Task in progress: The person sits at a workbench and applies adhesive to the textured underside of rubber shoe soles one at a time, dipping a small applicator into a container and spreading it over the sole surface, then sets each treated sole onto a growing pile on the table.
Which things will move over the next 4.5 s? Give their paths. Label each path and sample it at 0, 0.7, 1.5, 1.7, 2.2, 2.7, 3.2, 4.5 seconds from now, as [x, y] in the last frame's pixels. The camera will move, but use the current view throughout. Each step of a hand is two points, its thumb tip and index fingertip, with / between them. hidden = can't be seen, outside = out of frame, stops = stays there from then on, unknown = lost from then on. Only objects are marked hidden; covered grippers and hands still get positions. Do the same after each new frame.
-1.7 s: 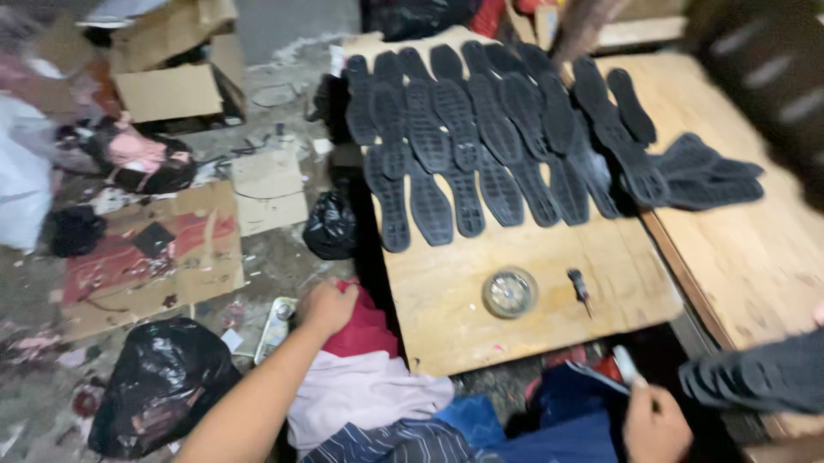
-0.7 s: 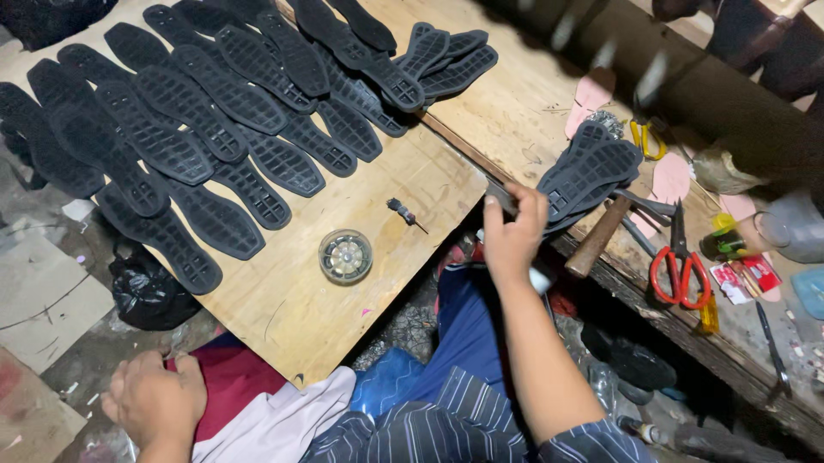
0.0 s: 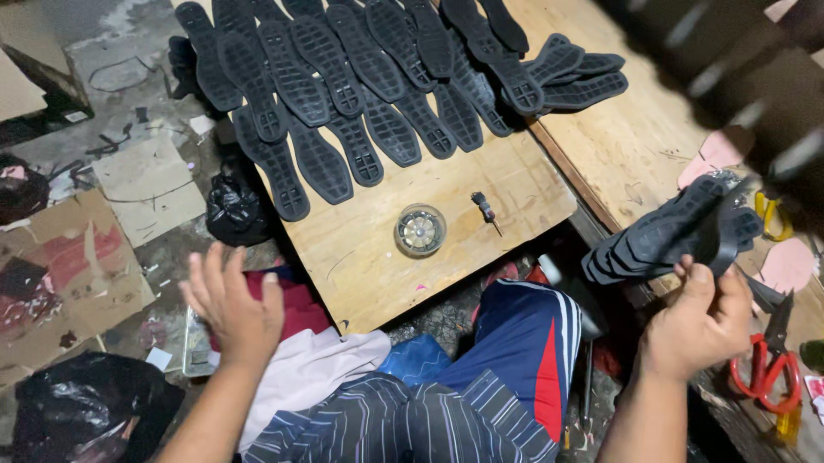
black rubber shoe sole: [721, 234] [324, 311] [354, 272] [351, 272] [351, 272] [351, 272] [351, 272] [329, 280]
small black-tipped glue applicator: [485, 210] [485, 209] [466, 266] [454, 293] [419, 330] [426, 336] [425, 330] [432, 229]
left hand: [271, 277]/[240, 248] [337, 302]/[345, 290] [341, 274]/[341, 284] [388, 303]/[388, 294] [417, 346]/[419, 322] [423, 352]/[421, 334] [427, 351]/[418, 336] [292, 276]/[292, 272]
right hand: [696, 274]/[707, 260] [478, 222]/[495, 209] [478, 277]/[464, 273] [467, 304]/[446, 296] [440, 341]/[439, 314] [441, 353]/[440, 331] [444, 339]/[444, 327] [435, 237]/[437, 224]

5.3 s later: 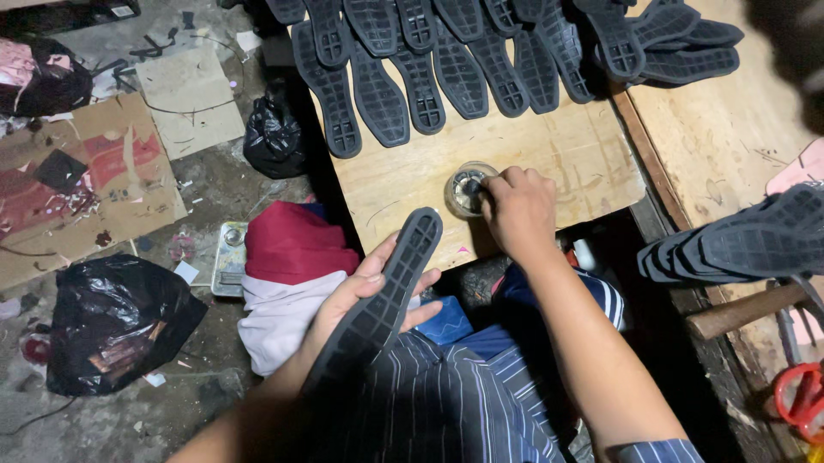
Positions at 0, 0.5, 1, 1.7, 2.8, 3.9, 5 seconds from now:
black rubber shoe sole: [377, 302] [377, 290] [397, 300] [394, 295] [378, 270] [416, 234] [444, 203]
small black-tipped glue applicator: [478, 190] [498, 196] [449, 247] [489, 231] [484, 194] [456, 278] [444, 291]
left hand: [379, 282]/[405, 238] [367, 278]/[411, 225] [387, 299]/[432, 237] [378, 303]/[426, 235] [348, 258]/[394, 211] [372, 237]/[439, 182] [421, 201]/[464, 138]
right hand: [483, 201]/[485, 185] [505, 209]/[506, 197] [460, 259]/[471, 242] [496, 246]/[503, 234] [487, 200]/[492, 187] [470, 288]/[472, 269] [460, 296]/[450, 286]

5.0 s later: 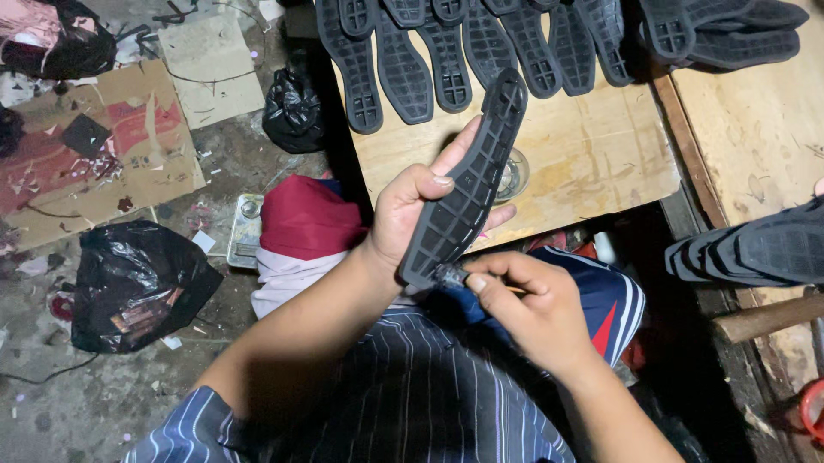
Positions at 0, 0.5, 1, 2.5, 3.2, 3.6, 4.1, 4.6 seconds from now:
black rubber shoe sole: [466, 186] [467, 203] [470, 209] [447, 248] [455, 231] [445, 187] [432, 168] [432, 174]
small black-tipped glue applicator: [460, 277] [442, 292] [440, 290] [482, 227] [490, 207] [429, 278] [438, 281] [439, 277]
left hand: [442, 183]/[491, 118] [451, 190]/[487, 143] [453, 199]/[487, 147] [405, 208]/[481, 193] [402, 178]/[491, 176] [388, 142]/[452, 124] [364, 127]/[435, 97] [366, 135]/[436, 103]
right hand: [476, 282]/[466, 272] [462, 297]/[455, 284] [459, 303]/[459, 285] [481, 245]/[488, 218] [490, 221]/[495, 202] [433, 302]/[436, 269] [445, 294]/[450, 270] [442, 290]/[444, 267]

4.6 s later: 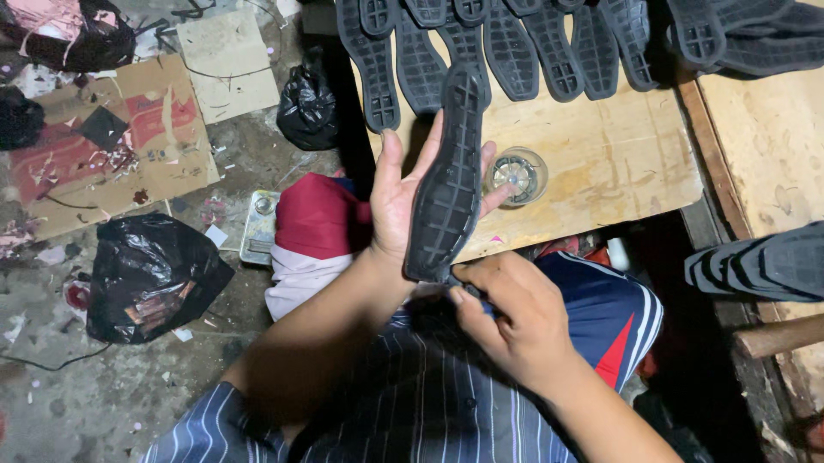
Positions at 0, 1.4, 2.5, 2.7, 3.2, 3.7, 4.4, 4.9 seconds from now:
black rubber shoe sole: [448, 176] [435, 259] [413, 285] [413, 284] [415, 288] [412, 286] [438, 242] [479, 220]
small black-tipped glue applicator: [453, 282] [540, 223] [483, 263] [539, 221] [498, 237] [522, 234] [437, 301] [524, 215]
left hand: [384, 135]/[455, 104] [429, 217]/[476, 189] [415, 257]/[467, 221] [415, 265]/[466, 221] [429, 263]/[478, 222] [419, 265]/[467, 220] [408, 191]/[479, 192] [433, 157]/[524, 161]
right hand: [456, 294]/[459, 272] [545, 246]/[554, 230] [490, 279]/[500, 259] [538, 238]/[546, 223] [498, 250]/[509, 230] [532, 239]/[531, 235] [442, 305]/[443, 280] [518, 229]/[524, 214]

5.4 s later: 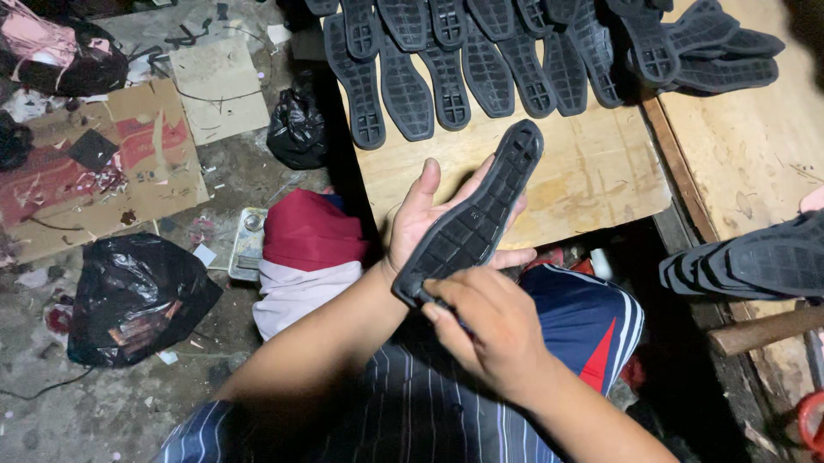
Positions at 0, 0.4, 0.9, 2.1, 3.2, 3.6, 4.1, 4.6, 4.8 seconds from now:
black rubber shoe sole: [470, 216] [459, 212] [452, 200] [461, 215] [457, 131] [493, 112] [466, 85] [377, 68] [370, 83]
small black-tipped glue applicator: [424, 296] [471, 254] [454, 284] [618, 274] [607, 258] [597, 259] stops
left hand: [427, 161]/[507, 160] [411, 152]/[490, 144] [397, 149]/[473, 130] [448, 192]/[467, 169] [432, 154]/[439, 103] [472, 116]/[480, 72] [442, 117]/[443, 64] [360, 116]/[348, 55] [356, 132]/[345, 74]
right hand: [438, 301]/[440, 278] [473, 272]/[479, 254] [453, 292]/[460, 271] [625, 283]/[628, 278] [603, 268]/[606, 266] stops

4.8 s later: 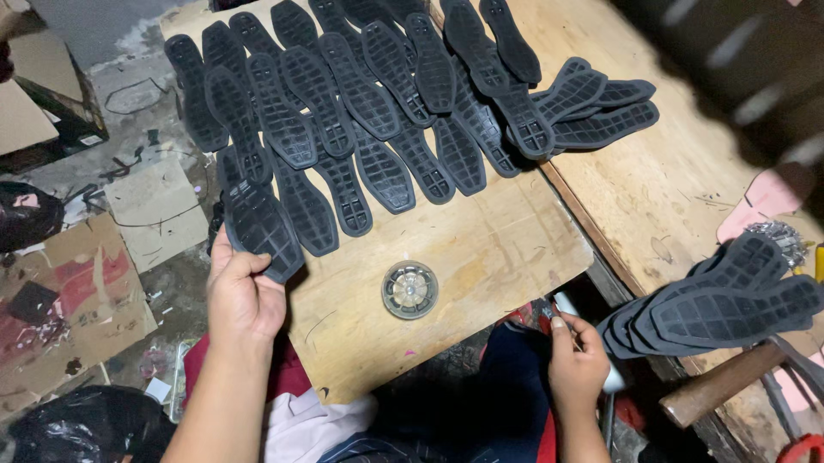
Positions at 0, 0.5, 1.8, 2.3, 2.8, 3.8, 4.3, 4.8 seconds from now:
black rubber shoe sole: [257, 219] [273, 220] [392, 196] [682, 204] [682, 197] [691, 197] stops
small black-tipped glue applicator: [552, 311] [552, 313] [546, 318] [522, 318] [518, 324] [522, 305] [531, 319] [518, 318]
left hand: [264, 259]/[243, 203] [277, 259]/[256, 205] [369, 235]/[369, 185] [654, 208]/[673, 169] [647, 220]/[632, 182] [433, 393]/[445, 373] [542, 295]/[564, 266] [553, 172]/[540, 95]
right hand: [558, 322]/[560, 317] [558, 321]/[559, 316] [547, 323]/[551, 318] [527, 325]/[530, 320] [517, 328]/[522, 321] [524, 307]/[529, 301] [520, 312]/[525, 305] [521, 325]/[526, 320]

